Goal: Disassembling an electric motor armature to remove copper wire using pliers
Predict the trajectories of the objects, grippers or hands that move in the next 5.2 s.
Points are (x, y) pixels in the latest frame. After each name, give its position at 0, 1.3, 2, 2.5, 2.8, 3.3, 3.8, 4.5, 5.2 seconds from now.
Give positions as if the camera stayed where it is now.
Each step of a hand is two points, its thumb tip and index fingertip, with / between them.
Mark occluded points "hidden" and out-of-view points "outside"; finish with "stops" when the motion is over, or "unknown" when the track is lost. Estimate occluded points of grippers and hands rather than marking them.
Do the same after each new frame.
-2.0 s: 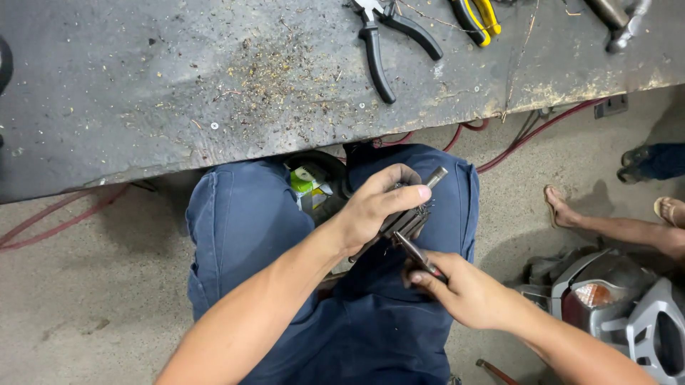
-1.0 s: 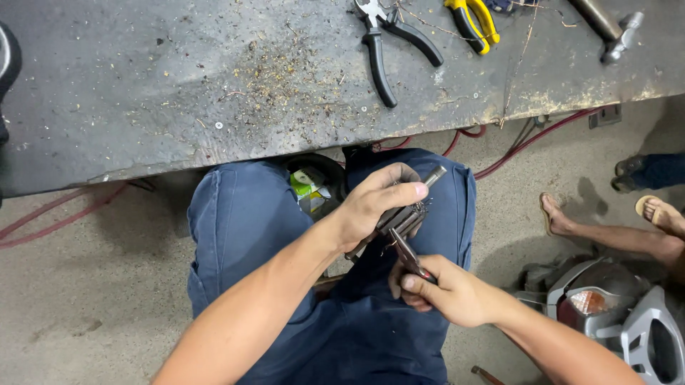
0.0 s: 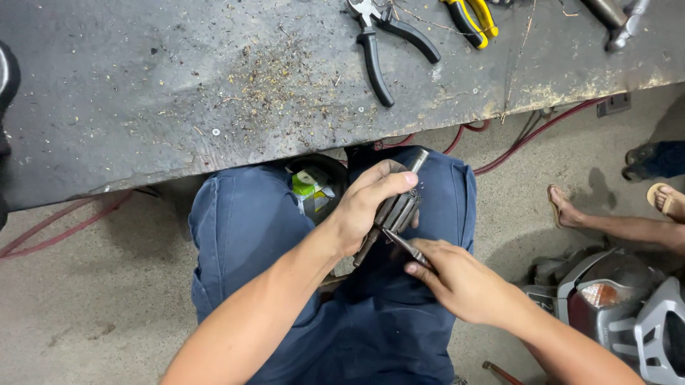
metal motor armature: (396, 207) (361, 211) (373, 213) (377, 210) (388, 213) (384, 208) (379, 207) (382, 200) (356, 217)
needle-nose pliers: (417, 255) (420, 278) (408, 250) (421, 250) (447, 252) (441, 233) (421, 225) (442, 230) (413, 255)
left hand: (406, 180)/(409, 185) (361, 185)/(364, 181) (364, 190)/(360, 176) (361, 176)/(371, 175) (393, 187)/(380, 180) (369, 171)/(389, 191) (357, 171)/(384, 192) (378, 180)/(380, 180) (350, 199)/(353, 200)
right hand: (411, 269)/(402, 256) (427, 290)/(412, 266) (376, 256)/(388, 239) (409, 252)/(401, 250) (402, 284)/(414, 246) (406, 237)/(414, 238) (394, 237)/(402, 231) (453, 221)/(457, 181) (421, 247)/(421, 208)

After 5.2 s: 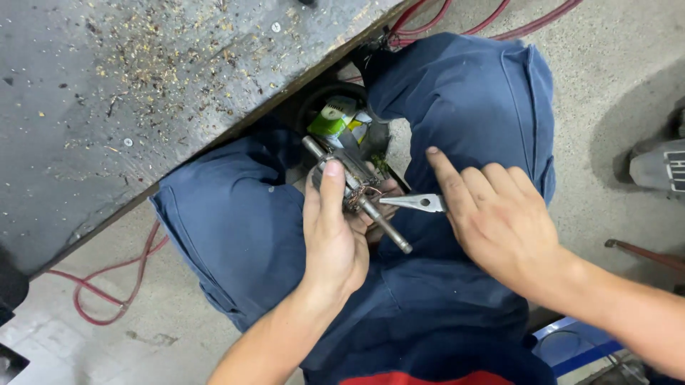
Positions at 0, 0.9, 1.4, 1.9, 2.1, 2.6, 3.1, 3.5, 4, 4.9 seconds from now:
metal motor armature: (350, 182) (365, 230) (357, 231) (358, 230) (355, 231) (353, 228) (362, 210) (378, 216) (333, 202) (355, 220)
needle-nose pliers: (437, 203) (422, 301) (424, 293) (422, 285) (420, 283) (412, 276) (410, 285) (423, 285) (471, 302) (416, 281)
left hand: (329, 167)/(345, 159) (380, 238)/(372, 190) (387, 236)/(357, 193) (391, 231)/(357, 195) (387, 230)/(351, 195) (385, 224)/(345, 197) (352, 199)/(351, 179) (374, 196)/(378, 183) (293, 183)/(341, 167) (372, 219)/(356, 186)
right hand: (448, 189)/(433, 142) (419, 328)/(405, 331) (420, 318)/(413, 309) (417, 309)/(424, 305) (417, 307)/(428, 304) (407, 298)/(414, 303) (404, 300)/(403, 313) (413, 301)/(417, 311) (483, 303)/(475, 326) (411, 308)/(418, 295)

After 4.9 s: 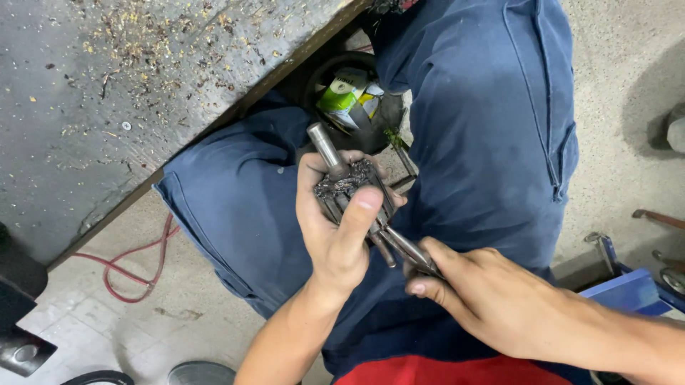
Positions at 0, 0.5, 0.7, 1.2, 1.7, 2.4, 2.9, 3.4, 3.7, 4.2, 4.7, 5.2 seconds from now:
metal motor armature: (354, 198) (352, 199) (354, 199) (325, 171) (355, 171) (357, 167) (349, 162) (353, 164) (367, 157) (369, 162) (371, 166) (365, 159)
needle-nose pliers: (422, 261) (429, 265) (428, 265) (445, 259) (463, 179) (446, 163) (437, 189) (430, 176) (447, 162) (466, 145) (455, 147) (428, 162)
left hand: (372, 196)/(355, 162) (368, 204)/(349, 164) (366, 202)/(352, 164) (284, 158)/(329, 136) (328, 147)/(374, 132) (331, 144)/(375, 144) (321, 149)/(353, 135) (332, 153)/(352, 141) (336, 145)/(369, 128) (336, 141)/(379, 139) (334, 145)/(383, 135) (337, 145)/(367, 131)
right hand: (417, 288)/(424, 275) (427, 282)/(440, 299) (426, 281)/(438, 296) (430, 292)/(406, 258) (497, 177)/(439, 134) (501, 133)/(383, 120) (433, 213)/(404, 161) (458, 173)/(420, 128) (460, 161)/(412, 122) (500, 120)/(396, 113) (485, 120)/(383, 114) (452, 170)/(415, 116)

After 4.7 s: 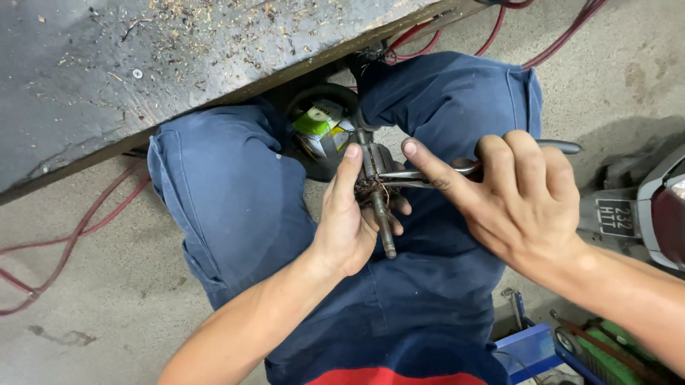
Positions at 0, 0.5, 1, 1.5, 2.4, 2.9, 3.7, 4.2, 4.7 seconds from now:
metal motor armature: (375, 179) (369, 172) (390, 186) (252, 133) (329, 172) (351, 184) (374, 186) (374, 188) (373, 174)
needle-nose pliers: (462, 171) (425, 186) (437, 243) (414, 313) (417, 256) (420, 237) (422, 225) (429, 226) (433, 203)
left hand: (349, 150)/(388, 154) (351, 152)/(372, 148) (374, 173)/(384, 158) (198, 127)/(261, 103) (309, 157)/(327, 135) (340, 176)/(352, 141) (354, 156)/(382, 160) (353, 161)/(379, 161) (345, 142)/(390, 162)
right hand: (487, 155)/(409, 130) (443, 197)/(422, 142) (428, 267)/(405, 203) (406, 329)/(385, 281) (413, 269)/(383, 246) (377, 269)/(375, 236) (383, 240)/(382, 253) (391, 240)/(388, 252) (401, 217)/(394, 229)

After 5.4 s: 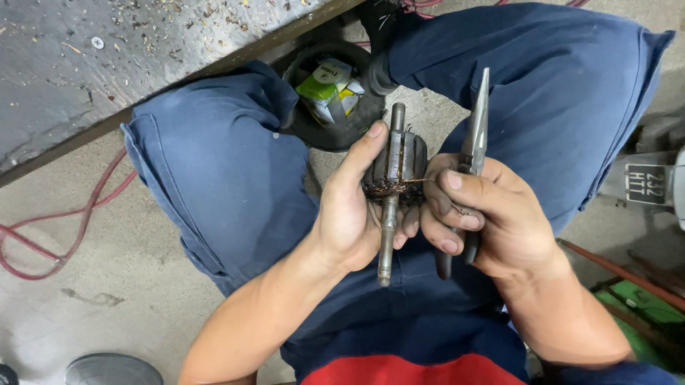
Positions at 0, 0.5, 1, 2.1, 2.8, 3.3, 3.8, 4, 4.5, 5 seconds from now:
metal motor armature: (395, 168) (376, 178) (402, 204) (406, 198) (403, 188) (395, 205) (397, 229) (404, 236) (416, 250) (428, 243)
needle-nose pliers: (471, 163) (434, 278) (438, 259) (418, 257) (388, 244) (398, 271) (490, 224) (518, 209) (515, 225) (509, 226)
left hand: (371, 129)/(413, 165) (359, 142)/(384, 154) (417, 190)/(413, 193) (407, 165)/(422, 172) (399, 154)/(416, 163) (395, 204)/(407, 168) (432, 268)/(419, 195) (437, 270)/(429, 205) (441, 256)/(440, 219) (470, 244)/(451, 204)
right hand: (450, 173)/(458, 206) (425, 293)/(397, 271) (441, 287)/(434, 274) (410, 286)/(427, 269) (388, 279)/(405, 256) (414, 287)/(410, 273) (482, 231)/(472, 201) (493, 203)/(498, 200) (491, 201)/(497, 196) (489, 214)/(487, 197)

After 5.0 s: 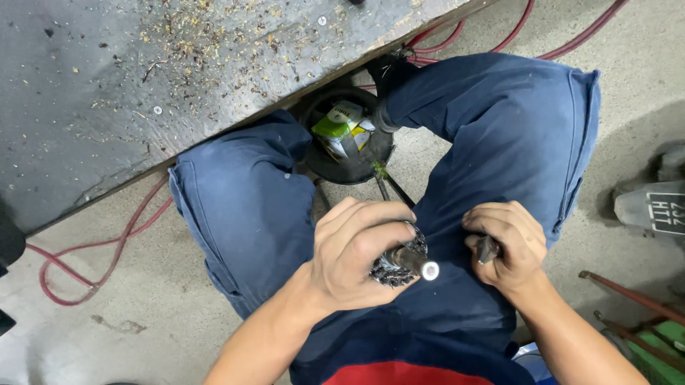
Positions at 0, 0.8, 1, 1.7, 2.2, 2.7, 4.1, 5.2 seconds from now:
metal motor armature: (399, 259) (390, 253) (388, 250) (395, 252) (402, 262) (391, 268) (392, 279) (361, 222)
needle-nose pliers: (486, 248) (477, 247) (477, 247) (477, 245) (476, 246) (473, 245) (473, 243) (279, 61)
left hand: (433, 260)/(416, 228) (433, 247)/(406, 221) (429, 245)/(404, 219) (431, 245)/(409, 221) (437, 257)/(418, 233) (422, 288)/(408, 241) (422, 300)/(412, 257) (372, 246)/(352, 168)
right hand: (466, 237)/(467, 223) (467, 234)/(461, 222) (465, 231)/(462, 220) (466, 231)/(462, 219) (465, 233)/(462, 220) (465, 237)/(461, 221) (464, 230)/(459, 219) (284, 85)/(277, 25)

